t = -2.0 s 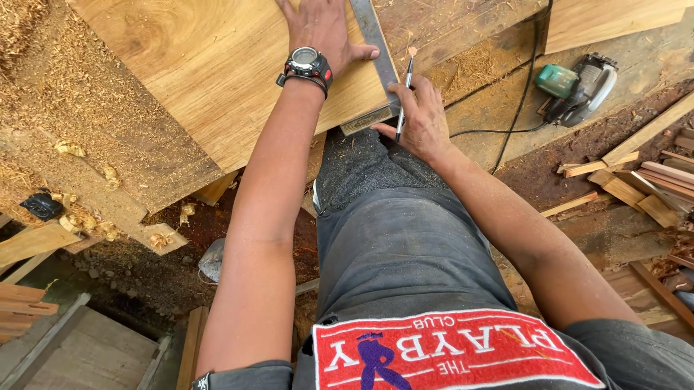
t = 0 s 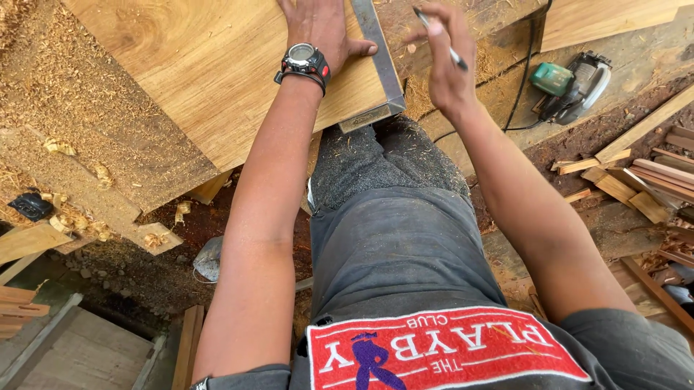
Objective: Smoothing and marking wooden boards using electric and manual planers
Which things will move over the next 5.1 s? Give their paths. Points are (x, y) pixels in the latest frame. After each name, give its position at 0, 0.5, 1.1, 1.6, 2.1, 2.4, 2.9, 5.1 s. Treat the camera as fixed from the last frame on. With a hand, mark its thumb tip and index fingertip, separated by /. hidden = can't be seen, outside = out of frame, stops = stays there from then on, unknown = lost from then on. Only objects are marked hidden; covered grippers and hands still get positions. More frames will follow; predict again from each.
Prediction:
metal try square: hidden (366, 28) (363, 27) (366, 35) (368, 40) (372, 46) (359, 32) (75, 174)
black and white pen: (440, 39) outside outside outside (415, 90) (421, 135) (406, 121) outside
right hand: (436, 21)/(418, 10) outside outside outside (399, 77)/(397, 78) (412, 128)/(414, 133) (389, 113)/(389, 129) outside

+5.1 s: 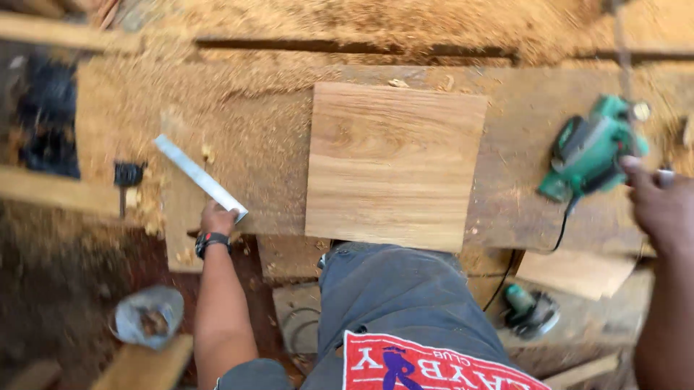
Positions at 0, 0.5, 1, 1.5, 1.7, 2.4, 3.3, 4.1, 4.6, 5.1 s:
metal try square: (206, 181) (165, 158) (199, 176) stops
black and white pen: (664, 175) (457, 254) (433, 255) (429, 256) (428, 257) (430, 260) stops
long curved wooden strip: (626, 76) (467, 126) (456, 106) (461, 79) (460, 72) (470, 67) (466, 80) (467, 79) stops
left hand: (241, 207)/(227, 197) (190, 160)/(161, 152) (431, 99)/(419, 73) (466, 67)/(442, 49) (460, 65)/(435, 43) (465, 72)/(439, 45) (459, 68)/(438, 43) (461, 74)/(437, 47) stops
right hand: (622, 158)/(625, 181) (443, 241)/(456, 258) (428, 244)/(440, 245) (422, 245)/(445, 245) (423, 244)/(442, 242) (428, 250)/(443, 249) (430, 251)/(444, 249) (427, 254)/(442, 252) (434, 253)/(446, 253) (433, 251)/(445, 251)

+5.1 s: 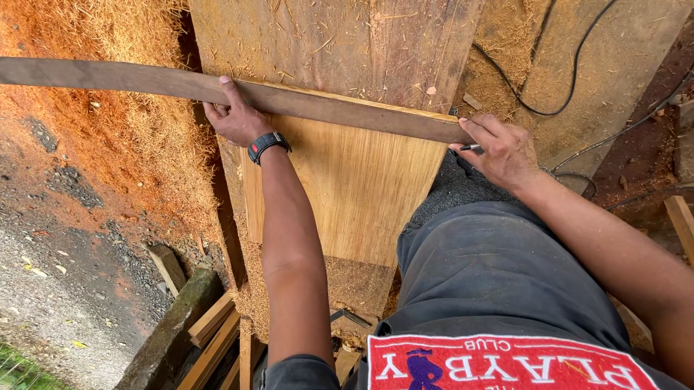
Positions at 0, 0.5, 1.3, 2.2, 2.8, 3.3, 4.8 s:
black and white pen: (470, 147) (463, 145) (424, 82) (248, 87) (395, 100) (451, 154) (500, 191)
long curved wooden strip: (217, 90) (218, 89) (225, 81) (256, 82) (262, 80) (283, 69) (215, 207)
left hand: (226, 73)/(206, 93) (229, 81)/(190, 106) (333, 101)/(259, 90) (340, 98)/(260, 94) (336, 103)/(262, 90) (350, 118)/(297, 115) (224, 264)/(223, 258)
right hand: (453, 144)/(460, 124) (449, 142)/(454, 121) (429, 76)/(410, 80) (263, 87)/(255, 79) (404, 100)/(409, 99) (446, 148)/(462, 125) (493, 160)/(481, 155)

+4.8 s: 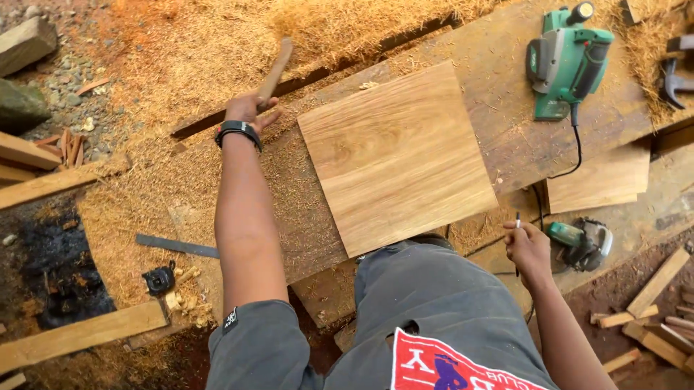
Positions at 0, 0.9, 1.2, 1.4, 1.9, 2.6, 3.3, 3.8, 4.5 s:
square wooden board: (397, 157) (397, 157) (397, 157) (397, 157) (397, 157) (399, 157) (425, 133) (473, 131) (510, 134)
black and white pen: (517, 241) (494, 202) (446, 188) (392, 183) (201, 222) (214, 223) hidden hidden hidden
green electric planer: (567, 63) (567, 63) (567, 63) (567, 63) (567, 63) (567, 63) (603, 128) (564, 339) (540, 336)
left hand: (262, 97)/(259, 95) (254, 83)/(266, 89) (368, 160)/(375, 169) (399, 177)/(402, 176) (224, 219)/(205, 220) (328, 162)/(323, 171) (375, 105)/(332, 78) (469, 85)/(461, 40) (467, 121)/(459, 74)
right hand: (514, 230)/(504, 225) (499, 210)/(485, 207) (453, 197)/(446, 186) (407, 196)/(399, 170) (466, 226)/(476, 216) (578, 109)/(585, 110) (589, 142)/(593, 149) (557, 342)/(549, 358) (531, 336)/(527, 347)

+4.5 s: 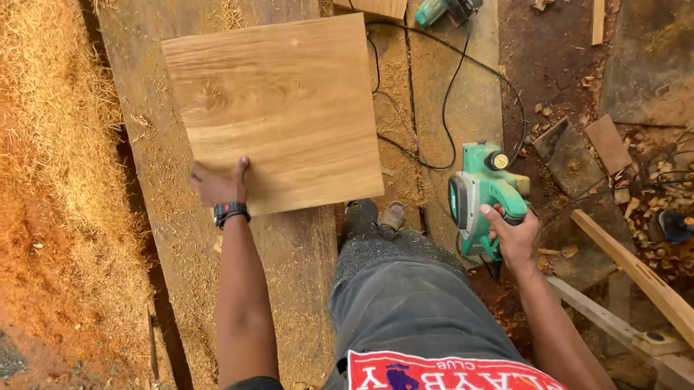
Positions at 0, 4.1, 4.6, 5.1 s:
square wooden board: (276, 117) hidden hidden (309, 136)
green electric planer: (486, 203) (408, 178) (401, 136) (407, 204)
right hand: (484, 206)/(494, 211) (419, 187)/(420, 186) (413, 142)/(416, 150) (415, 210)/(418, 210)

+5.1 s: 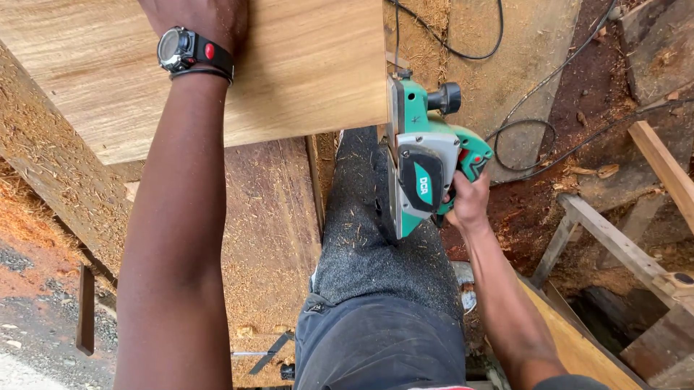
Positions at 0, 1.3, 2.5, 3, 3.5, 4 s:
square wooden board: (211, 54) (212, 54) (216, 41) (192, 5) outside outside
green electric planer: (430, 160) (441, 28) (442, 99) (444, 4) outside outside
left hand: (262, 1)/outside (208, 108)/(168, 96) outside outside outside outside
right hand: (443, 167)/(447, 167) (461, 29)/(467, 45) (459, 109)/(456, 107) (459, 13)/(457, 22) outside outside

